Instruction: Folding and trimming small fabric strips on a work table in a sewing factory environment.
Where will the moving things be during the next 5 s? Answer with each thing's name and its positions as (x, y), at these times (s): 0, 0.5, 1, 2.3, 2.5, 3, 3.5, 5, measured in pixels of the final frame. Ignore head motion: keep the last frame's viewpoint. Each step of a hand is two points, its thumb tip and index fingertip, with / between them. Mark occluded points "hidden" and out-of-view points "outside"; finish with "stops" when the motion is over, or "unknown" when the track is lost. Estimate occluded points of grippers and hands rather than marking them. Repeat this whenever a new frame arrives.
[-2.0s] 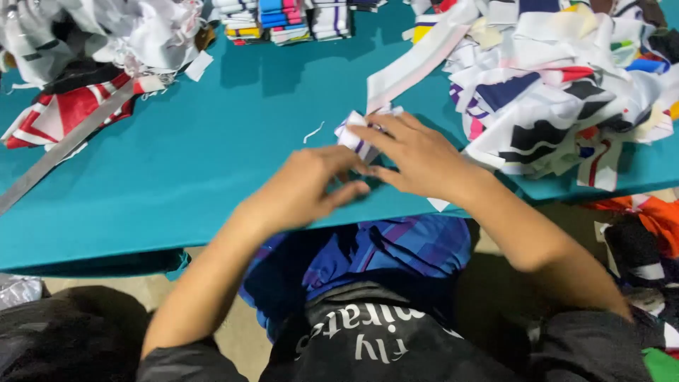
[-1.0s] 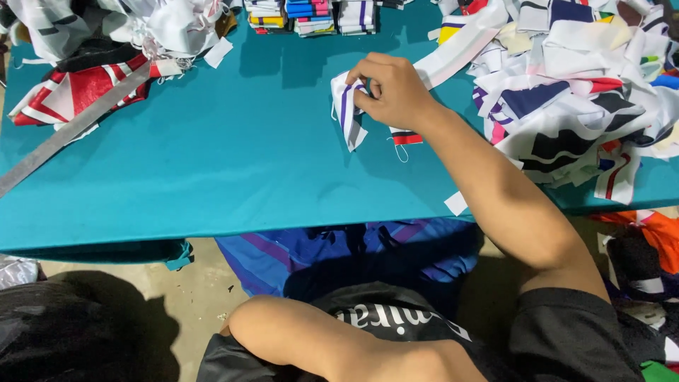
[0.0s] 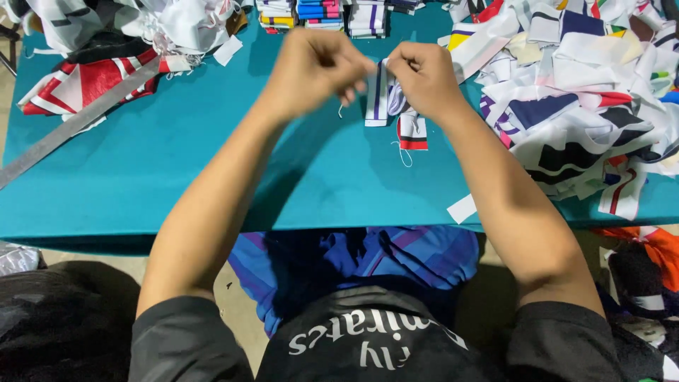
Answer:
white fabric strips with purple stripe: (383, 93) (353, 73) (354, 73) (369, 79) (373, 93) (360, 71) (380, 96) (368, 96)
small white scrap with red and black stripes: (413, 131) (413, 131) (467, 74) (467, 56) stops
left hand: (370, 69)/(368, 78) (365, 60)/(360, 80) (356, 56)/(346, 77) (344, 47)/(337, 37) (372, 73)/(371, 51) (324, 31)/(309, 60) (359, 75)/(374, 43) (354, 51)/(339, 83)
right hand: (392, 61)/(394, 79) (369, 71)/(382, 58) (486, 47)/(482, 43) (374, 58)/(377, 60) (369, 58)/(371, 76) (372, 72)/(369, 70) (375, 71)/(360, 62) (359, 96)/(347, 64)

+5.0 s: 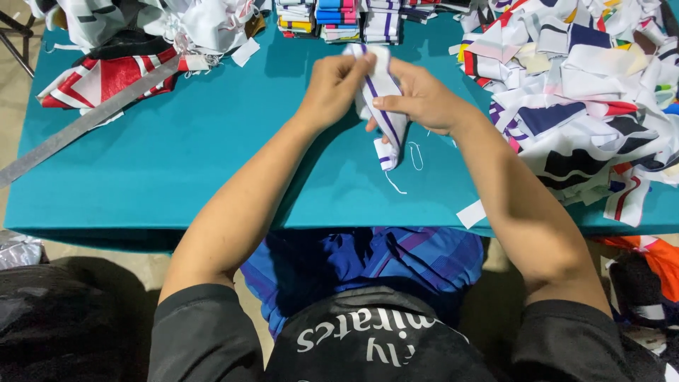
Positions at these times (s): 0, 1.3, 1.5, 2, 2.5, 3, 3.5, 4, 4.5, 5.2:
white fabric strips with purple stripe: (383, 101) (395, 96) (396, 91) (394, 88) (373, 86) (371, 70) (391, 88) (386, 78) (386, 112) (372, 105)
left hand: (371, 57)/(354, 88) (374, 69)/(385, 65) (359, 65)/(373, 66) (378, 79)/(387, 74) (355, 44)/(353, 55) (339, 33)/(324, 51) (356, 52)/(341, 78) (340, 37)/(318, 64) (388, 74)/(376, 25) (382, 81)/(378, 55)
right hand: (374, 100)/(363, 70) (392, 82)/(378, 60) (398, 73)/(386, 61) (397, 74)/(378, 57) (377, 89)/(364, 73) (389, 76)/(382, 73) (390, 71)/(393, 76) (388, 74)/(404, 85) (381, 95)/(370, 94) (382, 95)/(401, 98)

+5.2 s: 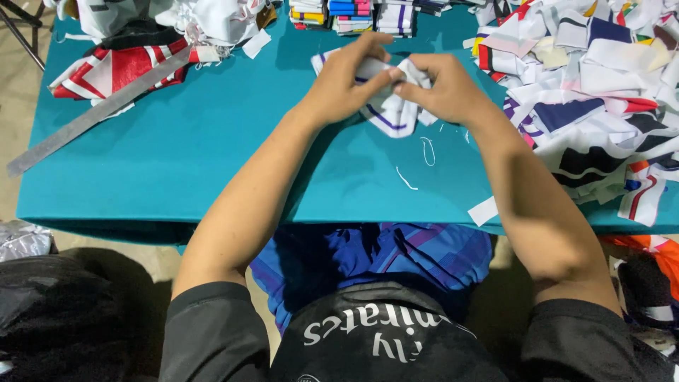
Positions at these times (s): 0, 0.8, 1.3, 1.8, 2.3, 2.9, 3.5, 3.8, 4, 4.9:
white fabric strips with purple stripe: (384, 98) (386, 98) (391, 82) (388, 84) (382, 93) (365, 88) (391, 80) (374, 91) (371, 92) (383, 92)
left hand: (395, 74)/(392, 47) (401, 82)/(398, 69) (398, 83)/(395, 67) (389, 82)/(392, 65) (380, 62)/(382, 64) (345, 49)/(345, 53) (393, 72)/(399, 63) (388, 70)/(375, 90) (369, 73)/(372, 76) (391, 93)/(392, 95)
right hand: (395, 88)/(414, 91) (394, 94)/(404, 90) (393, 84)/(404, 86) (402, 83)/(403, 78) (411, 71)/(408, 72) (396, 97)/(395, 95) (444, 29)/(447, 31) (395, 70)/(395, 68) (395, 68)/(394, 67) (409, 64)/(402, 64)

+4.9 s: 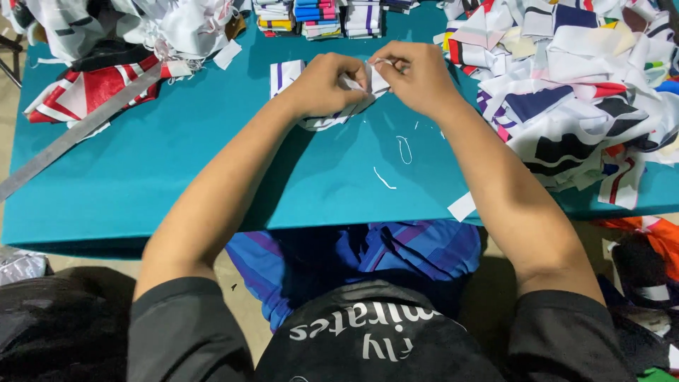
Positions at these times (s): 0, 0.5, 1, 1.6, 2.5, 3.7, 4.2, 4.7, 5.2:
white fabric strips with purple stripe: (355, 93) (353, 88) (352, 84) (352, 84) (363, 70) (379, 49) (390, 45) (402, 57) (372, 85)
left hand: (363, 94)/(364, 96) (355, 68)/(358, 68) (367, 75)/(360, 77) (367, 72)/(353, 76) (362, 69)/(357, 69) (295, 90)/(269, 98) (296, 90)/(286, 80) (320, 103)/(324, 94) (320, 98)/(326, 99)
right hand: (378, 64)/(372, 65) (384, 53)/(387, 55) (372, 61)/(371, 64) (366, 69)/(363, 68) (410, 24)/(421, 42) outside/(504, 5) outside outside/(540, 2) (436, 9)/(436, 1)

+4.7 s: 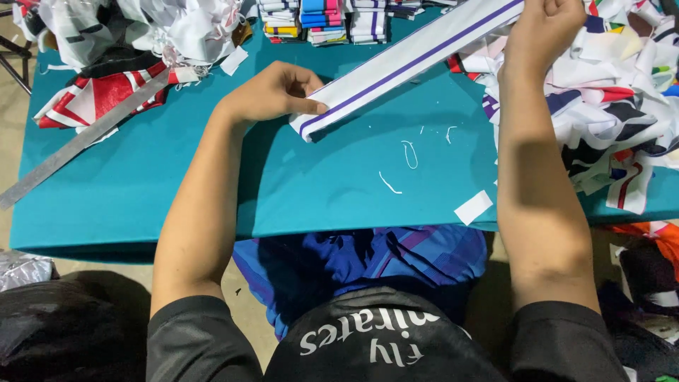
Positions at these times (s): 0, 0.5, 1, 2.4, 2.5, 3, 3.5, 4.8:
white fabric strips with purple stripe: (405, 64) (376, 92) (335, 113) (361, 87) (361, 87) (362, 83) (359, 81) (367, 65)
left hand: (324, 110)/(328, 101) (325, 105)/(330, 106) (330, 102)/(312, 113) (320, 80)/(332, 76) (323, 85)/(332, 77) (334, 93)/(326, 82) (336, 88)/(321, 84) (327, 81)/(323, 75)
right hand: outside/(543, 9) (440, 17)/(439, 8) (351, 89)/(340, 78) (388, 83)/(382, 77) (386, 87)/(378, 78) (399, 78)/(392, 79) (396, 78)/(391, 74) (415, 54)/(409, 53)

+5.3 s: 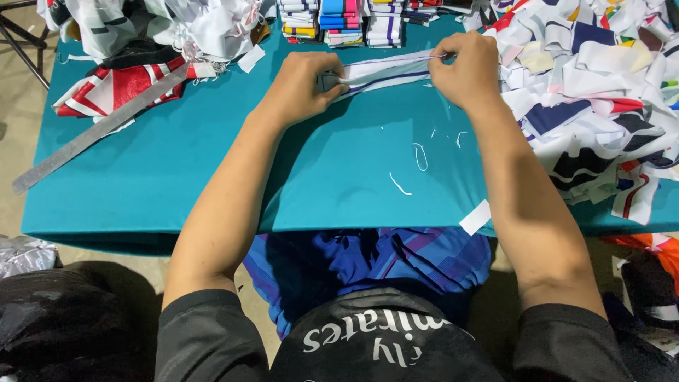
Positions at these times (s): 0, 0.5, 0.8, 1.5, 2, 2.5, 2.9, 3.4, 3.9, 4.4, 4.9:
white fabric strips with purple stripe: (386, 71) (385, 67) (389, 65) (378, 83) (374, 69) (373, 65) (374, 71) (376, 77) (373, 88) stops
left hand: (346, 87)/(342, 79) (344, 79)/(338, 75) (347, 83)/(351, 77) (365, 90)/(375, 68) (348, 65)/(358, 57) (332, 54)/(338, 50) (342, 65)/(341, 64) (341, 84)/(350, 67) (341, 77)/(327, 57) (335, 71)/(330, 72) (339, 65)/(328, 73)
right hand: (436, 57)/(431, 60) (438, 62)/(431, 61) (419, 78)/(408, 35) (392, 89)/(386, 84) (411, 69)/(402, 63) (417, 72)/(407, 64) (427, 68)/(414, 59) (426, 67)/(410, 62) (418, 88)/(405, 87) (412, 77)/(406, 62) (413, 84)/(407, 71)

